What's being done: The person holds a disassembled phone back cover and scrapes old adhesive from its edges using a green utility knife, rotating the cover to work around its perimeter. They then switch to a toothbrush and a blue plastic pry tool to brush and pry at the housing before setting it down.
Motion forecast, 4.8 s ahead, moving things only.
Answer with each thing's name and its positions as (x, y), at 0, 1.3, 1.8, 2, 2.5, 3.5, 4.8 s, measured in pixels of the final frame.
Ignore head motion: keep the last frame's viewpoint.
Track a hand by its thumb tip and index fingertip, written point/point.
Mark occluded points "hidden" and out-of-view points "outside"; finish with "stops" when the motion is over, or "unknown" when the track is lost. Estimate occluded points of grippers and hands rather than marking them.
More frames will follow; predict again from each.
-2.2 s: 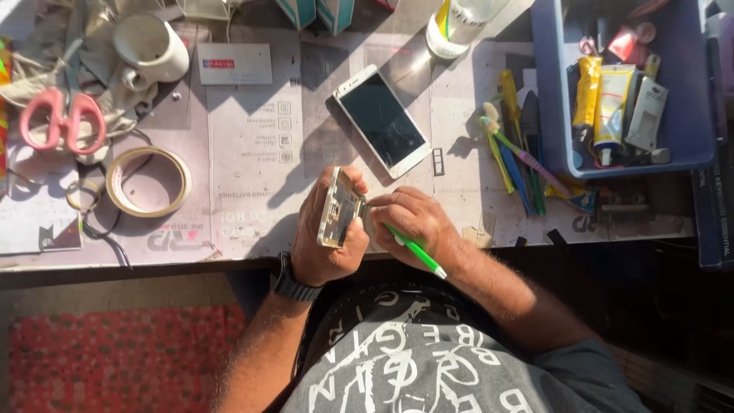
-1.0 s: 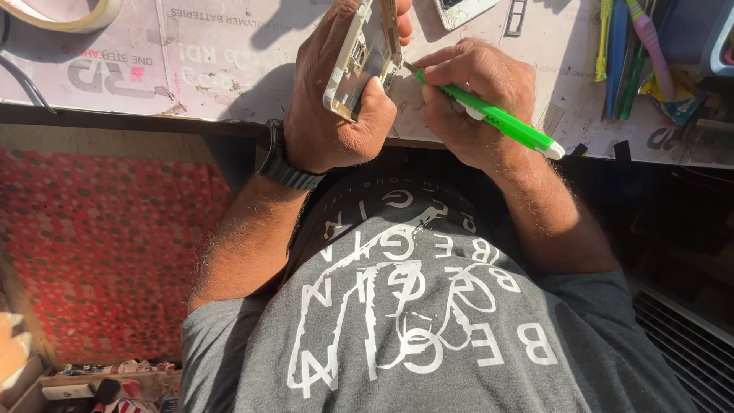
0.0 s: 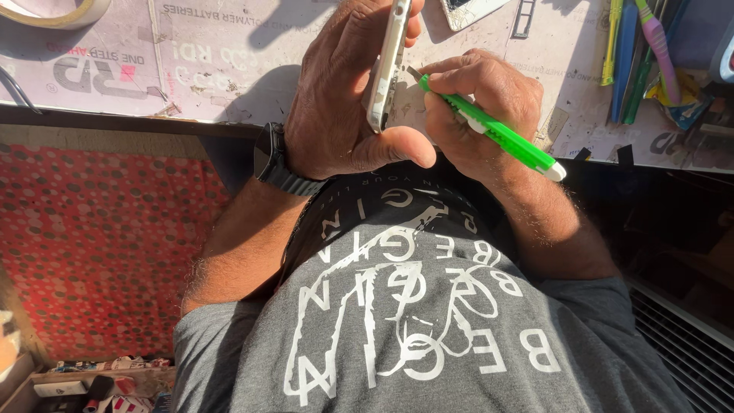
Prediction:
phone back cover: (389, 63) (401, 61) (409, 57) (419, 58) (416, 57) stops
left hand: (421, 174)/(410, 15) (413, 168)/(429, 23) (404, 161)/(434, 17) (403, 158)/(435, 24) (403, 156)/(431, 24) (403, 161)/(438, 19) (402, 161)/(435, 17)

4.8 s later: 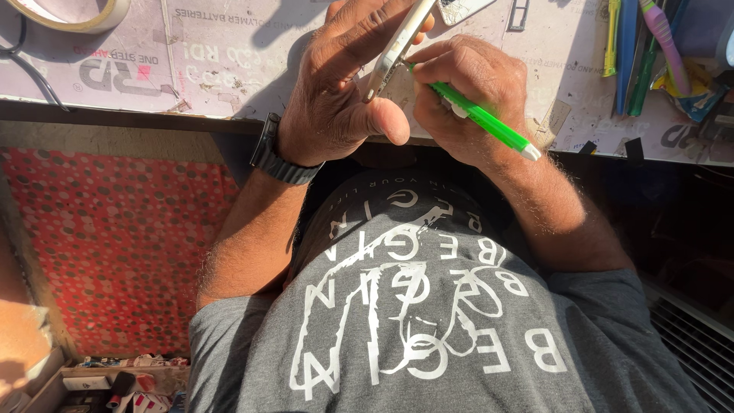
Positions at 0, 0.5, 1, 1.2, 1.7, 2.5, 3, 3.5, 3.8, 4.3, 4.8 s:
green utility knife: (477, 114) (495, 102) (467, 130) (474, 124) (474, 122) (477, 118) (480, 113) (485, 106) (490, 98) (506, 67) (508, 63)
left hand: (393, 148)/(423, 8) (404, 117)/(417, 16) (385, 64)/(410, 14) (382, 63)/(410, 12) (392, 62)/(409, 17) (387, 59)/(412, 6) (387, 68)/(416, 11) (392, 57)/(415, 6) (393, 59)/(416, 4) (396, 52)/(406, 9) (395, 51)/(406, 6)
right hand: (419, 77)/(428, 75) (416, 79)/(430, 77) (401, 113)/(416, 90) (407, 107)/(418, 84) (422, 97)/(431, 81) (424, 95)/(431, 79) (425, 94)/(434, 79) (427, 91)/(436, 77) (428, 92)/(436, 77) (438, 84)/(444, 67) (437, 82)/(444, 67)

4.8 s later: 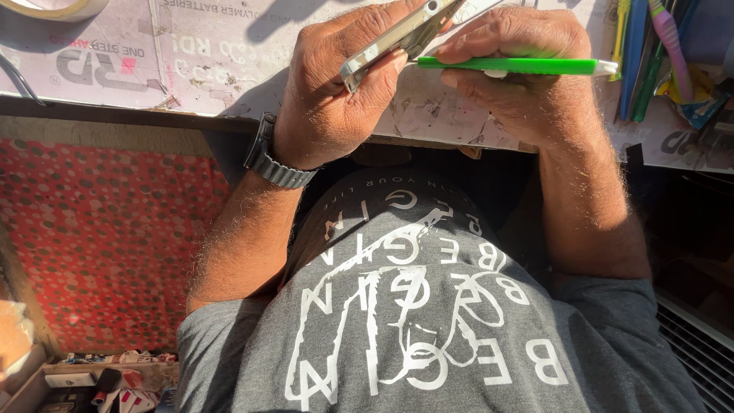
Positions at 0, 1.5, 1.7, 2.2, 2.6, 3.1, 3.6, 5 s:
green utility knife: (516, 67) (519, 61) (520, 58) (527, 61) (530, 55) (517, 66) (526, 58) (514, 73)
right hand: (441, 83)/(449, 68) (449, 76)/(451, 55) (452, 77)/(458, 53) (450, 70)/(460, 53) (454, 71)/(462, 55) (447, 80)/(456, 62) (450, 72)/(459, 54) (440, 86)/(447, 70)

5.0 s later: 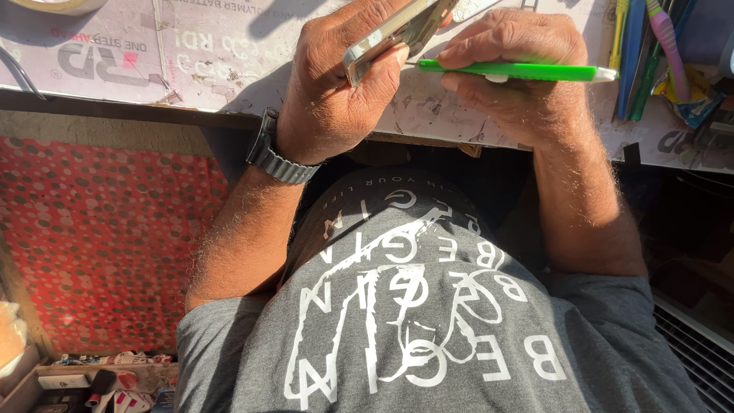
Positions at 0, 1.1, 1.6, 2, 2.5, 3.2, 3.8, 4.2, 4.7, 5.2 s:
phone back cover: (399, 33) (403, 35) (401, 34) (399, 36) (397, 35) (395, 36) (416, 53) (415, 55) (402, 49) (391, 44)
green utility knife: (515, 71) (515, 71) (516, 69) (503, 72) (505, 73) (516, 72) (516, 76) (508, 84) (512, 101) (506, 102)
left hand: (402, 48)/outside (399, 47)/(421, 1) (402, 49)/(413, 1) (404, 51)/(415, 3) (401, 49)/(411, 1) (404, 51)/outside (406, 56)/(439, 16) (406, 56)/(439, 16) (404, 58)/(421, 17) (398, 53)/(416, 8)

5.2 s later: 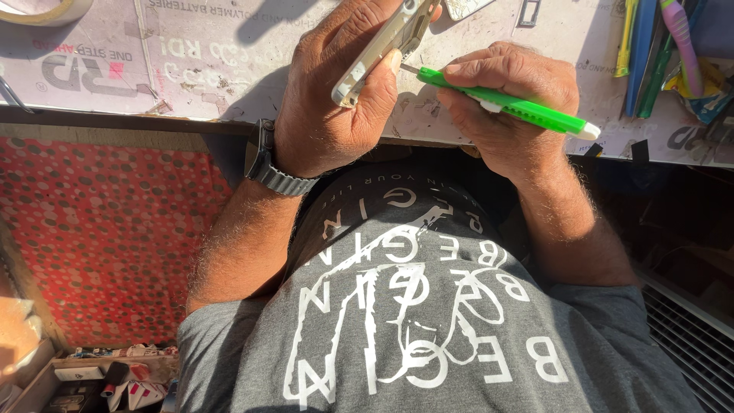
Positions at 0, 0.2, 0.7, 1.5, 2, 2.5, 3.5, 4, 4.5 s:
phone back cover: (384, 49) (385, 51) (397, 60) (394, 54) (392, 54) (389, 54) stops

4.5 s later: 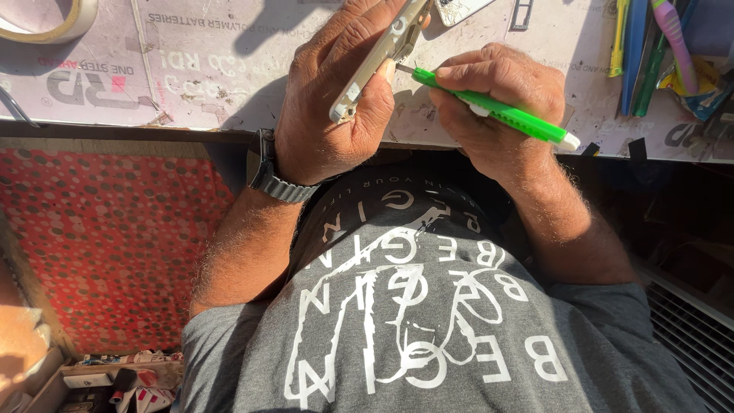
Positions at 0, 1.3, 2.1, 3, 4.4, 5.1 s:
phone back cover: (380, 59) (379, 57) (376, 55) (377, 54) (361, 40) (356, 66)
green utility knife: (494, 109) (500, 105) (507, 102) (495, 111) (558, 67) (558, 67)
left hand: (386, 63)/(401, 19) (390, 62)/(399, 17) (385, 63)/(403, 12) (385, 62)/(398, 13) (372, 58)/(390, 4) (374, 66)/(397, 45)
right hand: (433, 84)/(447, 76) (436, 82)/(450, 74) (438, 80)/(454, 74) (435, 83)/(450, 76) outside (488, 99)/(472, 88)

